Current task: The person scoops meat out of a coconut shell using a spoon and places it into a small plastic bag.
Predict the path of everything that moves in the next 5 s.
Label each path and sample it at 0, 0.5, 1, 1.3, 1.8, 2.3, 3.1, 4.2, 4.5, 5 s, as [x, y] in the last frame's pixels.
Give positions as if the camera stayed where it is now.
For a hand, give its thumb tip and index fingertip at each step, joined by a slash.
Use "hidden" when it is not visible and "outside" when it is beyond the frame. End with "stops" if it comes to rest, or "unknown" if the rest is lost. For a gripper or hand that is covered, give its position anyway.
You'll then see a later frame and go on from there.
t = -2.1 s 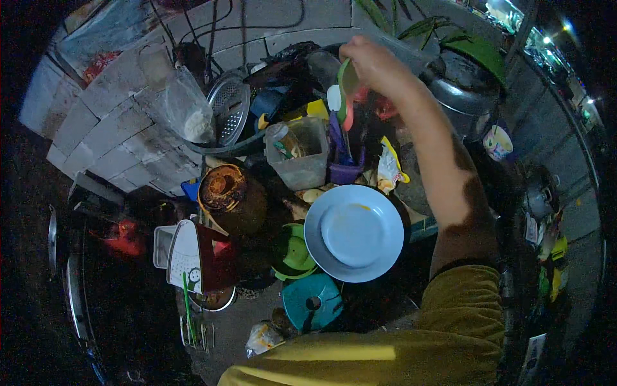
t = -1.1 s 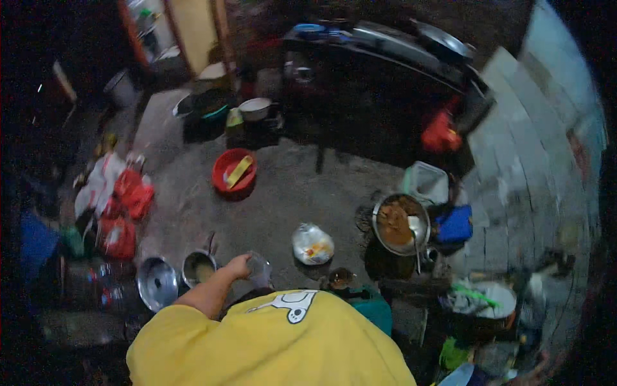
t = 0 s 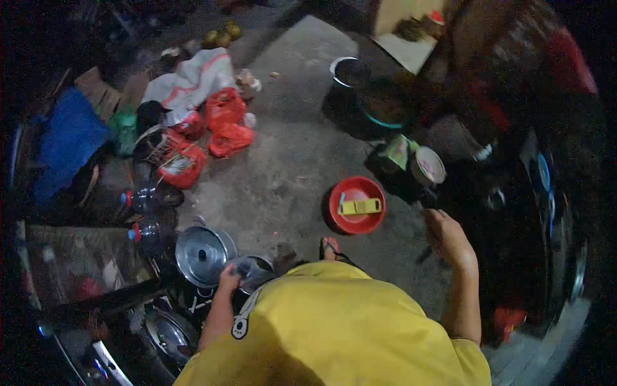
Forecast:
small clear plastic bag: [251, 271] [245, 148] [252, 59] [250, 44] [267, 9] [369, 5] [427, 9] [466, 20] [479, 26] [487, 34]
left hand: [233, 274]/[230, 258] [219, 238]/[215, 230] [241, 58]/[243, 52] [245, 41]/[245, 38] [268, 8]/[270, 8] outside/[364, 1] [423, 2]/[424, 6] [463, 16]/[463, 18] [477, 21]/[477, 23] [485, 29]/[486, 32]
right hand: [437, 227]/[430, 213] [359, 126]/[352, 123] [389, 130]/[390, 134] [379, 63]/[380, 66] [376, 49]/[377, 54] [389, 49]/[390, 54] [448, 34]/[448, 38] [491, 53]/[490, 54] [487, 49]/[486, 52] [498, 56]/[496, 58]

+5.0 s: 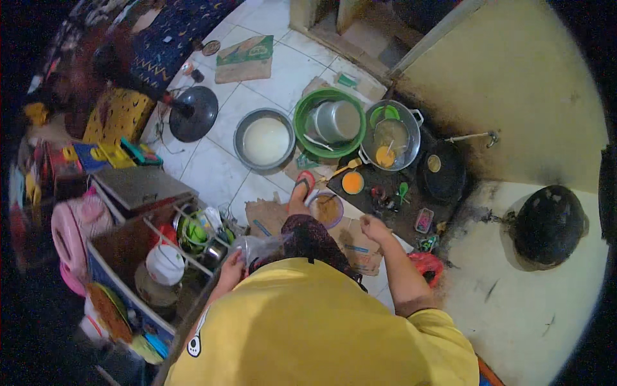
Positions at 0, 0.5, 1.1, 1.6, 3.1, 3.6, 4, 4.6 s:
small clear plastic bag: [256, 250] [283, 176] [287, 168] [282, 172] [287, 171] [218, 145] [172, 232] [253, 333]
metal spoon: hidden hidden hidden hidden [344, 134] [286, 61] [221, 147] hidden
left hand: [242, 264]/[241, 251] [270, 186]/[271, 169] [273, 177]/[278, 167] [267, 178]/[272, 171] [276, 178]/[280, 165] [215, 169]/[201, 153] [183, 256]/[165, 237] [270, 337]/[258, 341]
right hand: [363, 223]/[363, 222] [349, 159]/[351, 156] [340, 148]/[343, 144] [348, 140]/[347, 138] [354, 145]/[350, 144] [299, 75]/[295, 79] [244, 159]/[256, 160] [199, 283]/[199, 276]

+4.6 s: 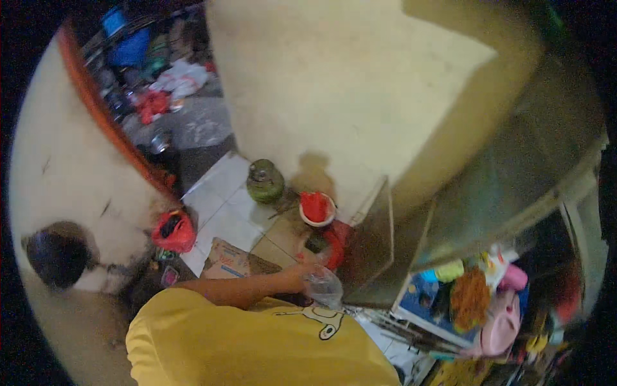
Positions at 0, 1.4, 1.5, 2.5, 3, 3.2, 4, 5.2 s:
small clear plastic bag: [324, 288] [158, 134] [158, 131] [185, 71] [200, 46] [216, 38] [238, 31] [234, 38]
metal spoon: hidden [184, 14] [180, 10] outside outside outside hidden [245, 28]
left hand: [307, 282]/[320, 275] [149, 134]/[152, 130] [148, 132]/[150, 128] [176, 71]/[178, 69] [196, 45]/[198, 43] [212, 36]/[214, 34] [234, 29]/[232, 29] [233, 31]/[231, 34]
right hand: [371, 322]/[369, 324] [178, 27]/[177, 32] [174, 23]/[173, 27] [193, 2]/[193, 4] outside [241, 1]/[240, 2] [263, 7]/[264, 7] [246, 27]/[246, 28]

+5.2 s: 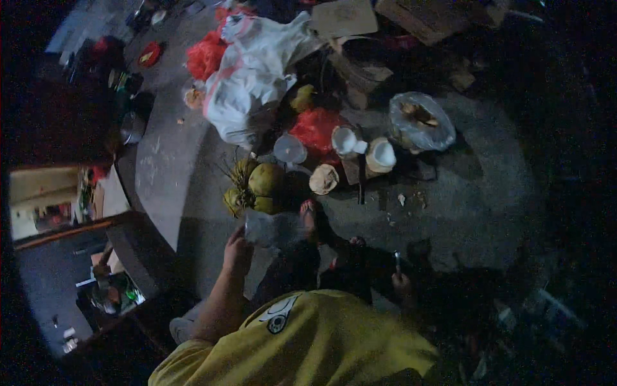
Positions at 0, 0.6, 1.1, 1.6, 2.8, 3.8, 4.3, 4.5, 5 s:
small clear plastic bag: [274, 230] [232, 134] [223, 137] [239, 106] [237, 138] stops
metal spoon: [398, 263] [370, 228] [378, 220] hidden [402, 195] [398, 192] [391, 189] [360, 161] [343, 146]
small white coconut piece: [361, 147] [361, 147] [361, 147] [361, 147] [357, 133] [353, 177] stops
left hand: [246, 238]/[246, 227] [225, 144]/[227, 142] [224, 146]/[225, 141] [238, 113]/[245, 112] [366, 145]/[368, 136] [352, 155]/[347, 149] [333, 148]/[339, 149] [326, 152]/[332, 153] [338, 160]/[331, 148]
right hand: [400, 270]/[401, 266] [372, 236]/[374, 235] [376, 222]/[378, 222] [393, 208]/[395, 207] [393, 203]/[396, 197] [391, 200]/[392, 199] [388, 199]/[389, 195] [365, 180]/[368, 171] [344, 154]/[347, 148]

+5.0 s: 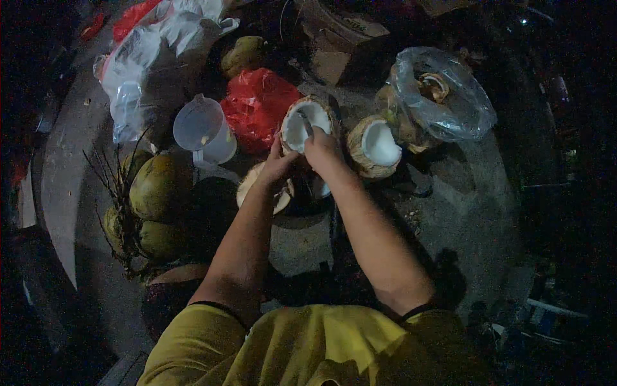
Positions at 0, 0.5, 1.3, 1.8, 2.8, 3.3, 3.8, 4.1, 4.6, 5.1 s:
metal spoon: [307, 125] [307, 131] [310, 138] [317, 141] [324, 139] [329, 139] [347, 157] [332, 147] [366, 146] [387, 152]
left hand: [295, 153]/[281, 133] [296, 156]/[284, 131] [302, 161]/[283, 134] [301, 165]/[285, 133] [303, 160]/[282, 130] [309, 155]/[291, 128] [299, 149]/[278, 120] [300, 144]/[292, 117] [342, 166]/[339, 164] [354, 190]/[355, 174]
right hand: [309, 140]/[313, 131] [312, 144]/[314, 138] [327, 149]/[327, 145] [338, 152]/[342, 148] [347, 154]/[347, 146] [351, 152]/[356, 147] [361, 162]/[366, 157] [352, 168]/[348, 162] [359, 171]/[354, 160] [393, 163]/[396, 157]

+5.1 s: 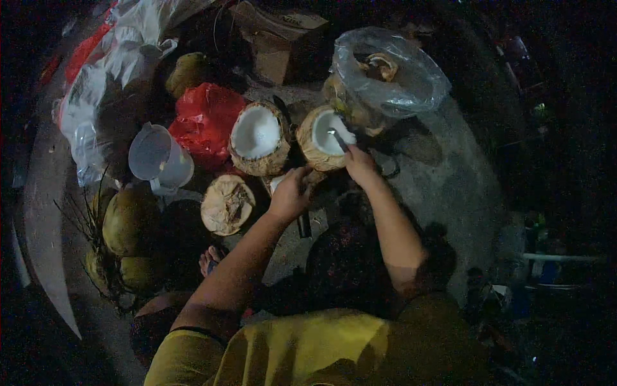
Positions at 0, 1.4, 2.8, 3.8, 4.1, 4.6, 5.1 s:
metal spoon: [339, 141] [323, 149] [335, 147] [345, 152] [349, 163] [344, 152] [349, 152]
left hand: [311, 186]/[309, 170] [304, 174]/[298, 147] [306, 173]/[302, 148] [307, 174]/[306, 149] [293, 176]/[301, 150] [303, 174]/[307, 150] [304, 175]/[308, 149]
right hand: [348, 150]/[350, 144] [329, 158]/[326, 154] [349, 159]/[349, 156] [358, 163]/[361, 165] [365, 169]/[369, 168] [360, 160]/[364, 161] [364, 163]/[366, 161]

